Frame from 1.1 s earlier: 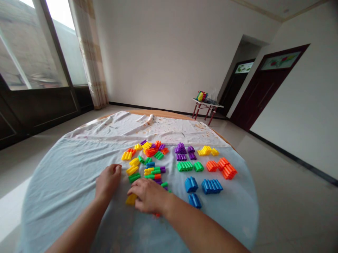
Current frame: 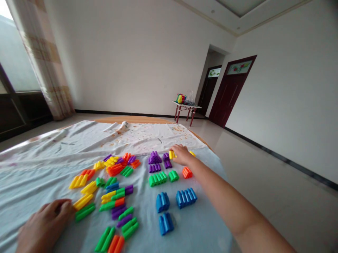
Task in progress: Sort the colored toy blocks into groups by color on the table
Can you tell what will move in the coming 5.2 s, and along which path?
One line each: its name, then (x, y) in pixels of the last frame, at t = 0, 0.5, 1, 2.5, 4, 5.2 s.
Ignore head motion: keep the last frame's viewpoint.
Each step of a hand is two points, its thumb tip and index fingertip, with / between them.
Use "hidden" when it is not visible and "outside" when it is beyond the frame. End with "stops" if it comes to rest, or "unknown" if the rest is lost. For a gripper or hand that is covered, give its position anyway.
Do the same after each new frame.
wide yellow block: (172, 154) (176, 156) hidden (178, 158) stops
green two-tube block: (107, 206) (107, 206) (107, 206) (105, 210) (110, 213) (120, 228)
short orange block: (120, 202) (120, 202) (120, 202) (113, 219) (125, 208) (124, 204)
right hand: (173, 159)/(167, 153) (178, 158)/(172, 155) (166, 153)/(160, 150) (114, 212)/(113, 209) (120, 217)/(115, 206) (114, 241)/(116, 220)

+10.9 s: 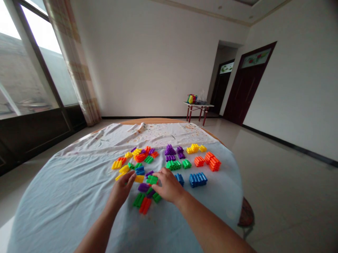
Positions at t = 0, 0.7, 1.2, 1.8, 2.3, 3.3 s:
short green block: (152, 180) (179, 161) hidden hidden (187, 163) (187, 163)
orange two-tube block: (145, 205) (145, 205) (145, 205) (145, 205) (145, 205) (148, 197)
left hand: (135, 175)/(134, 174) (120, 180)/(122, 178) (119, 181)/(121, 178) (118, 181)/(121, 178) (118, 182)/(121, 179) (112, 185)/(108, 182)
right hand: (152, 187)/(151, 177) (178, 164)/(179, 160) (183, 160)/(179, 158) (183, 162)/(178, 161) (146, 196)/(141, 193) (151, 202)/(145, 199)

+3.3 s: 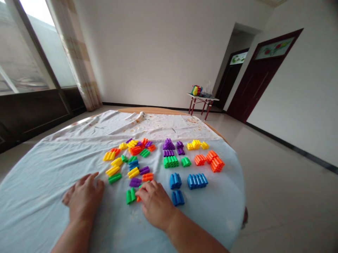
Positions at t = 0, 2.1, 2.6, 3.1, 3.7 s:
orange two-tube block: (139, 197) (183, 161) (199, 156) stops
right hand: (142, 203)/(135, 199) (184, 169)/(179, 155) (203, 159)/(196, 152) (188, 159)/(180, 152) (149, 181)/(147, 179)

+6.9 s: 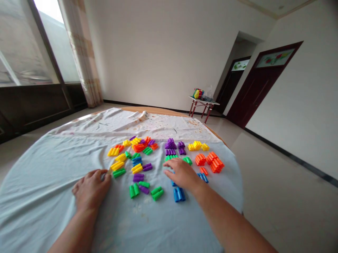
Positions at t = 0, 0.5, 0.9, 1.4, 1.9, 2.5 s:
bunch of orange, purple and green blocks: (145, 146) (145, 146) (145, 146) (144, 147) (138, 162) (144, 171)
right hand: (165, 171)/(163, 167) (138, 176)/(133, 170) (142, 166)/(137, 165) (135, 142)/(144, 141) (133, 165)/(133, 156) (138, 157)/(141, 153)

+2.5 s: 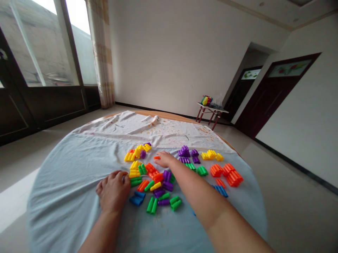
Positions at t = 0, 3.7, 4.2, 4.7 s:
bunch of orange, purple and green blocks: (158, 176) (165, 188) stops
small orange block: (157, 158) (240, 161) (242, 170) (249, 172)
right hand: (154, 161)/(156, 157) (242, 162)/(241, 162) (240, 171)/(239, 170) (222, 171)/(218, 171)

